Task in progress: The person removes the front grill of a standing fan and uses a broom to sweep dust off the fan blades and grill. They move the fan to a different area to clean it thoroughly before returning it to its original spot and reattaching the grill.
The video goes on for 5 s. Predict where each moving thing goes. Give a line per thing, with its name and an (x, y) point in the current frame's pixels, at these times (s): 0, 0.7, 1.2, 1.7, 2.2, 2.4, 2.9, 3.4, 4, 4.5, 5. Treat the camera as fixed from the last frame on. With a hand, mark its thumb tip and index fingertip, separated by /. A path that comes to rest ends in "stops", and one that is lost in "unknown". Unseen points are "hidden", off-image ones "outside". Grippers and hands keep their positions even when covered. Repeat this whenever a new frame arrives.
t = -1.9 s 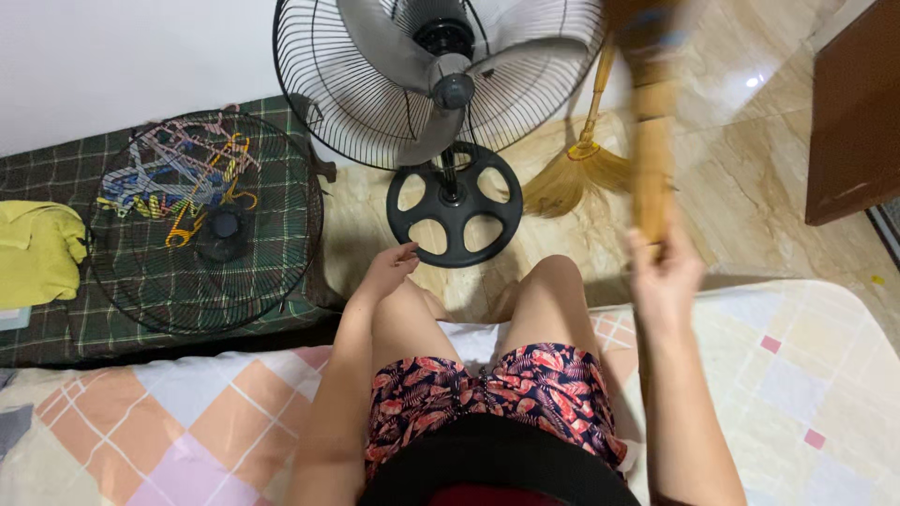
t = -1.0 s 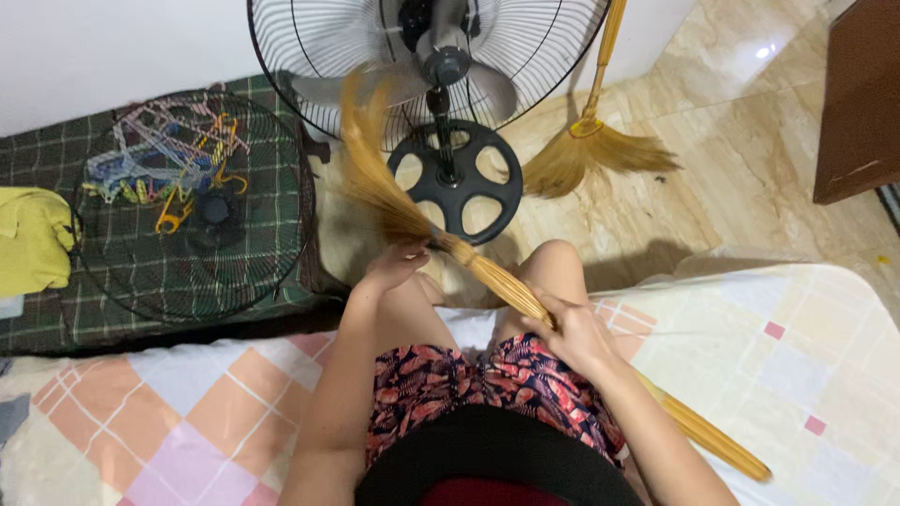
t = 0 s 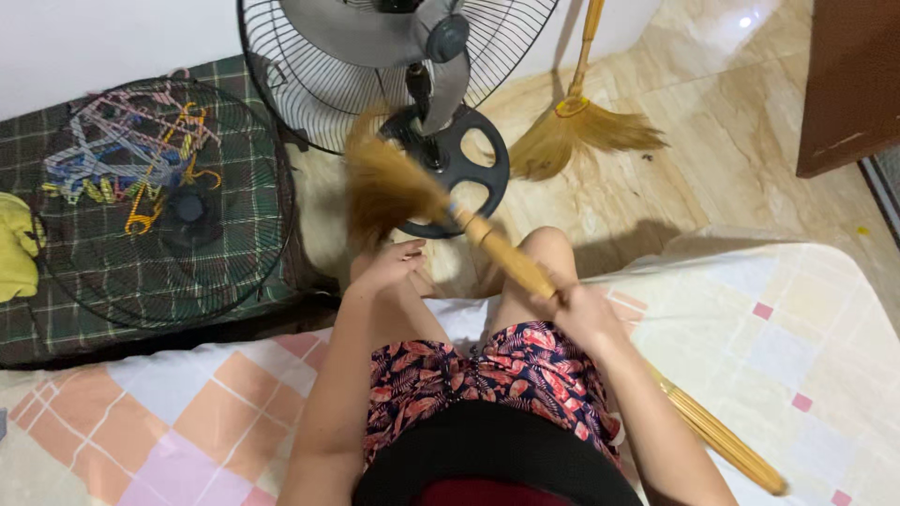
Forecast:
straw broom with blue band: (501, 249) (663, 126) (632, 191) (539, 205) (610, 205) (623, 199) (665, 180) (720, 178) (550, 198) (612, 249) (622, 212)
black standing fan: (422, 87) (422, 87) (422, 87) (422, 74) (422, 86) (420, 83) (436, 74) (571, 59) stops
left hand: (424, 255)/(423, 239) (353, 133)/(328, 102) (341, 108)/(318, 69) (269, 87)/(232, 36) (279, 100)/(230, 43) (292, 109)/(238, 54) (330, 126)/(308, 82) (512, 215)/(520, 148) (427, 232)/(436, 202) (458, 228)/(467, 196) (472, 238)/(482, 211)
right hand: (546, 290)/(557, 273) (645, 230)/(657, 196) (638, 259)/(626, 256) (586, 258)/(577, 256) (628, 266)/(618, 261) (630, 264)/(620, 257) (651, 258)/(647, 241) (671, 295)/(702, 253) (559, 292)/(589, 255) (612, 307)/(637, 279) (611, 288)/(643, 259)

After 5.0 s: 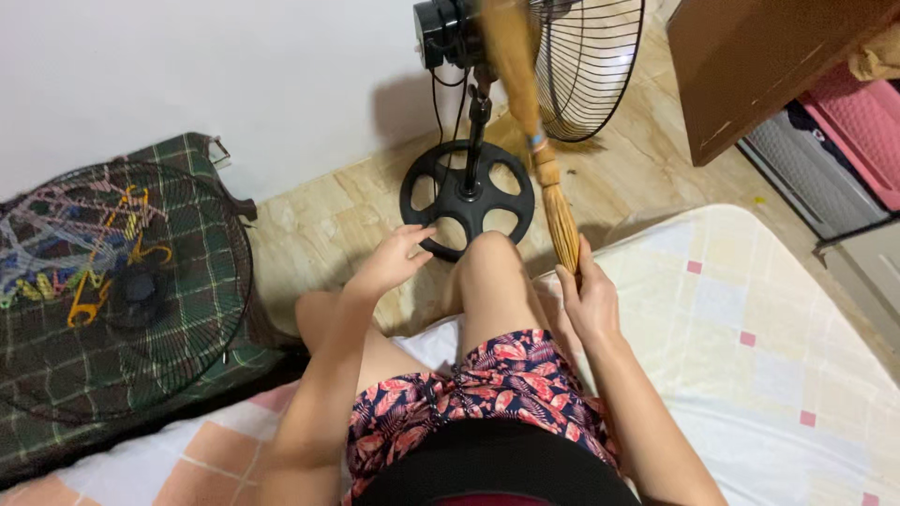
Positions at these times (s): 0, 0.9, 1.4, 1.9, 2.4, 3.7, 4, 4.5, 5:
straw broom with blue band: (554, 201) (566, 189) (550, 223) (512, 182) (614, 158) (369, 281) (404, 275) (358, 266) (317, 259)
left hand: (430, 253)/(434, 227) (437, 261)/(441, 237) (448, 263)/(452, 239) (455, 270)/(459, 246) (458, 270)/(463, 247) (296, 292)/(291, 277) (303, 286)/(297, 272) (319, 284)/(315, 271) (320, 292)/(317, 277)
right hand: (562, 268)/(582, 238) (579, 259)/(595, 233) (569, 269)/(580, 242) (539, 233)/(547, 214) (606, 235)/(629, 203) (375, 278)/(377, 293) (397, 293)/(402, 298) (382, 303)/(385, 307) (350, 271)/(346, 271)

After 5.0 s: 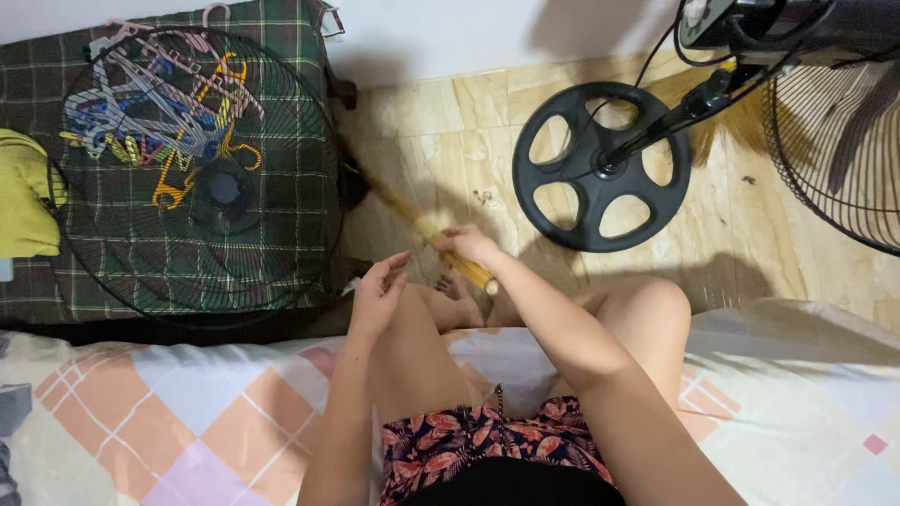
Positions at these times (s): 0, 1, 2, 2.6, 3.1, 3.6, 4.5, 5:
straw broom with blue band: (408, 214) (673, 284) (817, 285) (865, 297) (827, 267) (751, 259) (703, 310) (826, 296)
left hand: (403, 274)/(404, 253) (474, 267)/(480, 247) (482, 275)/(487, 253) (481, 274)/(488, 255) (476, 280)/(482, 258) (497, 287)/(504, 266) (493, 285)/(502, 266) (483, 277)/(489, 259)
right hand: (439, 242)/(435, 237) (723, 301)/(724, 319) (794, 368)/(812, 357) (833, 369)/(848, 360) (814, 341)/(814, 330) (757, 329)/(759, 315) (852, 422)/(825, 407) (823, 357)/(829, 343)

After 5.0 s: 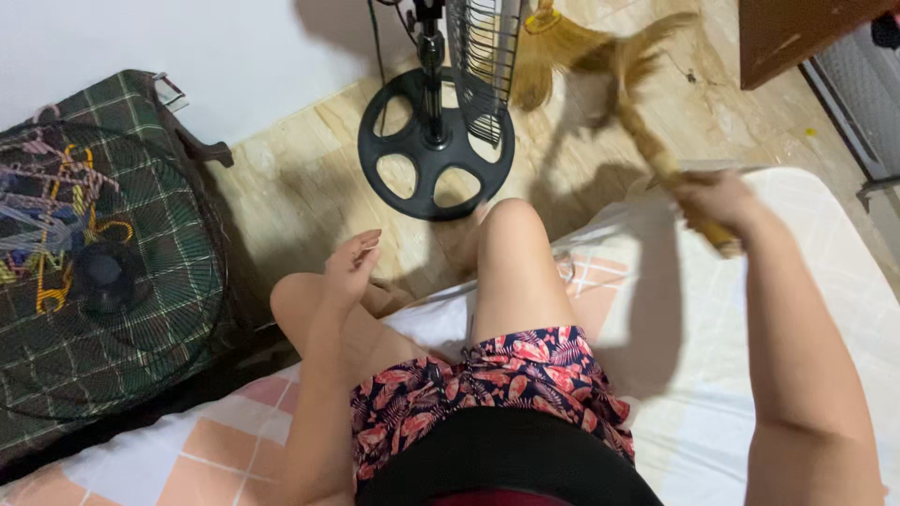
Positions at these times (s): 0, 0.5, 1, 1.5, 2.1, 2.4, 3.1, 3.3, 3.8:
straw broom with blue band: (651, 148) (605, 168) (625, 135) (599, 149) (674, 20) (700, 21) outside (411, 178) (332, 195)
left hand: (375, 249)/(376, 232) (390, 242)/(392, 223) (393, 245)/(395, 227) (388, 244)/(389, 225) (393, 253)/(394, 231) (373, 278)/(374, 257) (382, 263)/(382, 243) (374, 266)/(373, 246) (355, 273)/(351, 252)
right hand: (669, 196)/(673, 185) (659, 220)/(656, 210) (645, 200)/(643, 189) (622, 209)/(625, 200) (647, 134)/(630, 140) (673, 149)/(654, 162) (654, 187)/(654, 176) (528, 274)/(536, 242) (475, 302)/(473, 249)

